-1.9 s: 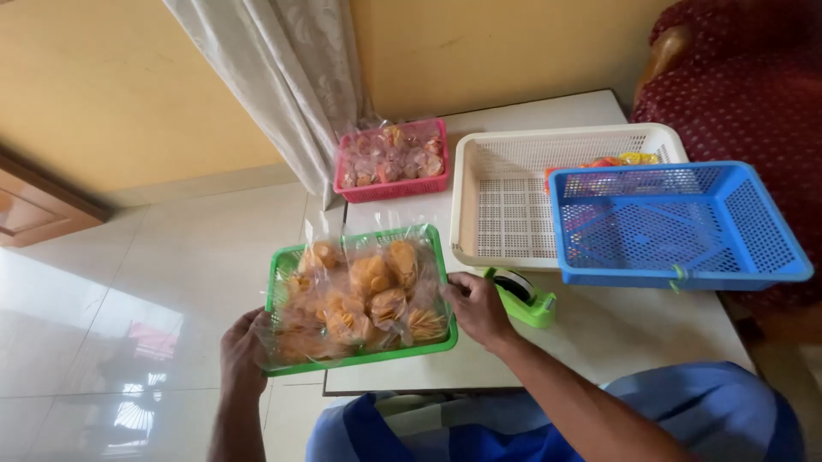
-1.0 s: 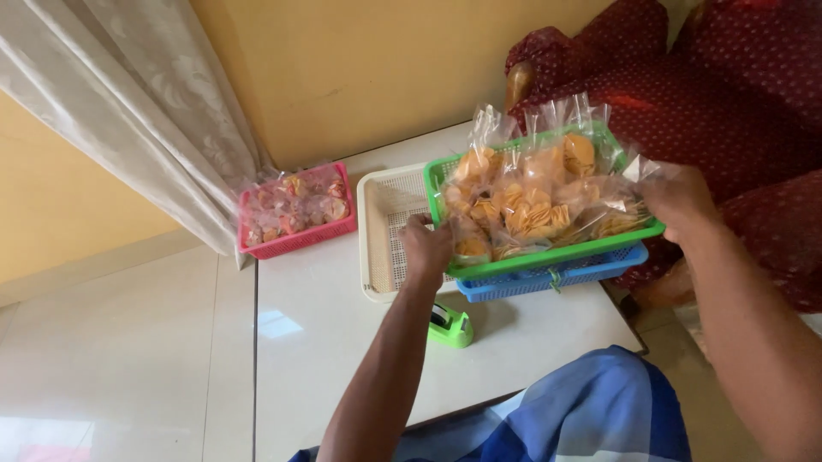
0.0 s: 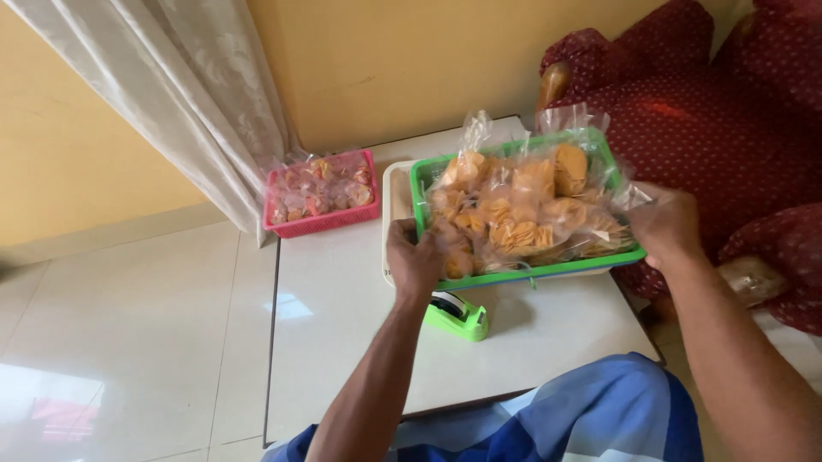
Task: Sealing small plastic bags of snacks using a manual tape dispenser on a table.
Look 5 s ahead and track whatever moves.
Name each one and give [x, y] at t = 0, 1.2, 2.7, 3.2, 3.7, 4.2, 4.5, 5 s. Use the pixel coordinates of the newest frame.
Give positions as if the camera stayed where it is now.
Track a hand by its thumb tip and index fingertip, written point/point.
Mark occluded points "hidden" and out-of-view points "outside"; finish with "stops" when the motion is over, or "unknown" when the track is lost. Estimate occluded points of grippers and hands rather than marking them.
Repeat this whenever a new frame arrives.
green plastic basket: [524, 212] [322, 348] stops
clear bag of orange chips: [564, 214] [564, 214] [564, 214] [564, 214] [340, 345] [351, 329] [380, 319] [445, 326]
left hand: [425, 236]/[423, 231] [248, 378]/[246, 365] [313, 339]/[311, 326] [343, 367]/[337, 360] [318, 354]/[316, 351] [327, 323]/[339, 309] [355, 311]/[369, 297] [420, 346]/[421, 276]
right hand: [624, 209]/[622, 186] [390, 336]/[396, 321] [403, 329]/[401, 317] [350, 365]/[357, 355] [338, 334]/[348, 341] [359, 317]/[340, 302] [386, 370]/[372, 323] [438, 321]/[444, 332]

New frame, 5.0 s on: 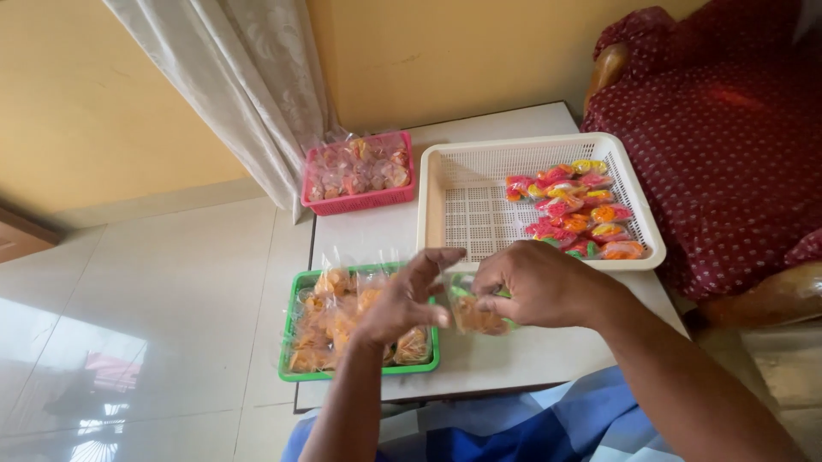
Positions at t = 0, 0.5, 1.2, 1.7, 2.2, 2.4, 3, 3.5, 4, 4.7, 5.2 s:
clear bag of orange chips: [479, 308] [518, 309] [511, 310] [495, 312] [494, 324] [490, 330] [491, 340] [493, 334] [497, 333] [496, 340] [491, 339]
left hand: [460, 322]/[462, 254] [536, 326]/[538, 292] [515, 282]/[511, 298] [465, 282]/[490, 296] [491, 294]/[493, 289] [485, 290]/[489, 295] [486, 297]/[490, 303] [483, 297]/[485, 291] [493, 303]/[489, 311] [492, 302]/[490, 314] [485, 302]/[488, 300]
right hand: [479, 299]/[484, 310] [538, 279]/[545, 287] [510, 285]/[508, 282] [515, 292]/[507, 285] [502, 303]/[503, 303] [500, 311]/[497, 306] [482, 313]/[480, 307] [490, 295]/[498, 310] [502, 292]/[502, 304] [507, 292]/[494, 314] [495, 301]/[491, 300]

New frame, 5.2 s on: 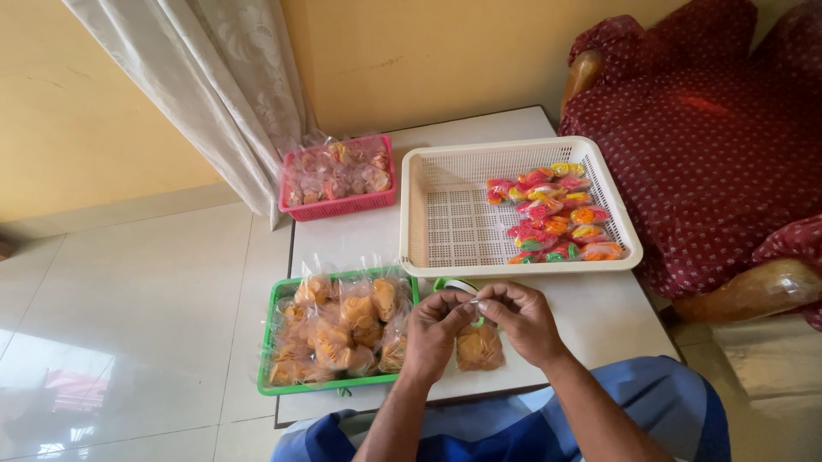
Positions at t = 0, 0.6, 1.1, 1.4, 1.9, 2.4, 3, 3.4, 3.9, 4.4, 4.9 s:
clear bag of orange chips: [479, 343] [477, 334] [482, 326] [485, 325] [481, 325] [476, 318] [471, 307] [472, 288] stops
left hand: [473, 305]/[475, 304] [463, 296]/[470, 297] [477, 309]/[469, 298] [487, 327]/[487, 310] [482, 319]/[478, 301] [472, 304]/[474, 301] [469, 302]/[469, 294] [466, 280]/[461, 268] stops
right hand: [482, 303]/[478, 303] [471, 305]/[473, 304] [482, 301]/[476, 304] [486, 299]/[478, 302] [488, 316]/[475, 309] [499, 312]/[482, 303] [482, 293]/[485, 303] [497, 272]/[495, 276] [496, 303]/[491, 303] [494, 302]/[495, 311] [508, 308]/[512, 317]

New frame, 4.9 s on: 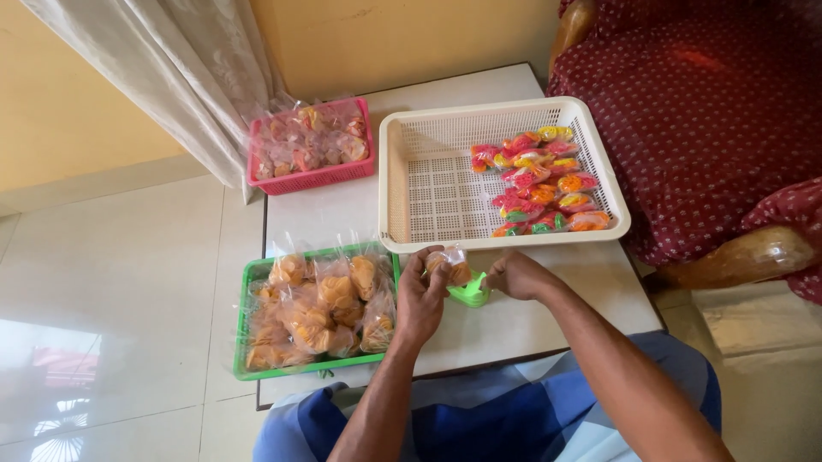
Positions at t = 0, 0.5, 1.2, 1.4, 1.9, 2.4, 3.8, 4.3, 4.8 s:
clear bag of orange chips: [448, 267] [449, 269] [447, 269] [444, 265] [449, 269] [453, 268] [448, 272] [454, 277] [455, 282]
left hand: [444, 263]/[441, 248] [444, 265]/[441, 251] [441, 265]/[438, 249] [441, 265]/[437, 246] [449, 272]/[445, 250] [456, 275]/[450, 255] [444, 263]/[432, 248] [447, 266]/[440, 255] [449, 273]/[444, 258]
right hand: [490, 282]/[494, 290] [484, 287]/[487, 295] [490, 301]/[492, 306] [495, 293]/[495, 301] [465, 270]/[462, 279] [462, 268]/[462, 277] [457, 278]/[470, 261] [462, 258]/[456, 254] [447, 273]/[446, 271]

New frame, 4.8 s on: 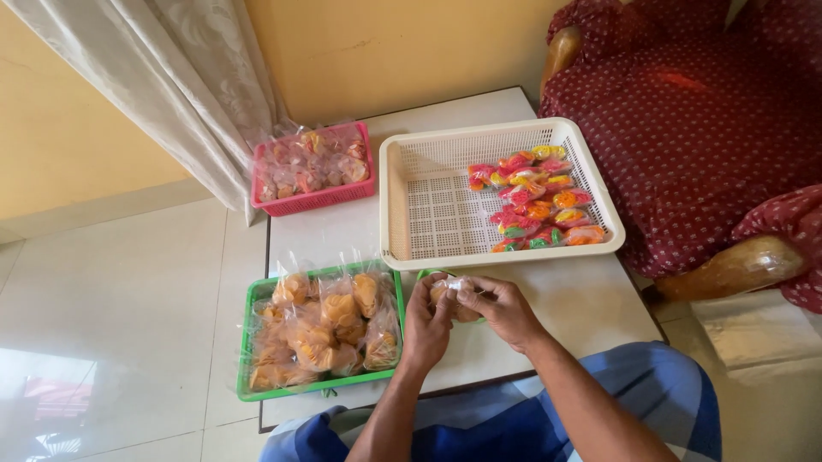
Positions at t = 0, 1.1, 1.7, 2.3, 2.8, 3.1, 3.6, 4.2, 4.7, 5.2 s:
clear bag of orange chips: [457, 299] [474, 229] [470, 250] stops
clear bag of orange chips: [380, 350] [380, 350] [380, 350] [380, 350] [380, 350] [380, 350] [388, 345] [426, 314] [436, 297] [436, 305]
left hand: [451, 290]/[447, 276] [467, 243]/[462, 220] [454, 259]/[461, 246] [445, 304]/[449, 280] [352, 346]/[375, 319] [378, 354]/[386, 343] [376, 343]/[376, 343] [428, 295]/[402, 279] [420, 280]/[428, 271] [404, 279]/[411, 281]
right hand: [450, 290]/[448, 288] [479, 235]/[475, 225] [483, 252]/[481, 259] [464, 265]/[460, 265] [419, 337]/[395, 315] [410, 359]/[386, 333] [408, 331]/[411, 330] [447, 337]/[440, 251] [445, 275]/[428, 278] [450, 274]/[436, 283]

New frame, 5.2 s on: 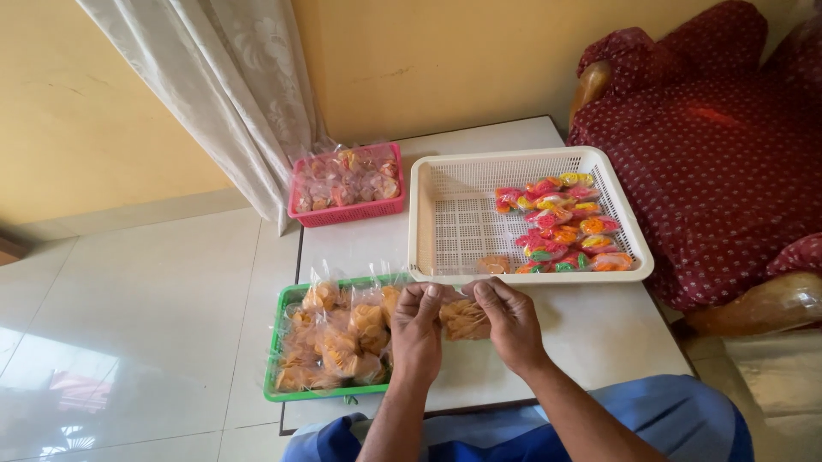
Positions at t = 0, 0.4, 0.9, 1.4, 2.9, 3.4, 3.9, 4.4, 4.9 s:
clear bag of orange chips: [464, 316] [465, 318] [467, 319] [468, 333] [459, 345] [468, 346] [470, 340] [469, 335] [478, 332]
left hand: [434, 289]/[440, 291] [454, 297]/[452, 282] [442, 291]/[466, 300] [460, 303]/[459, 296] [446, 295]/[449, 298] [457, 301]/[465, 299] [456, 306]/[461, 303] [456, 301]/[453, 298] [473, 306]/[471, 309]
right hand: [478, 287]/[463, 296] [478, 287]/[464, 301] [493, 279]/[476, 298] [463, 306]/[463, 306] [466, 327]/[456, 316] [457, 322]/[452, 302] [466, 305]/[469, 309] [470, 298]/[474, 309] [481, 292]/[481, 304]

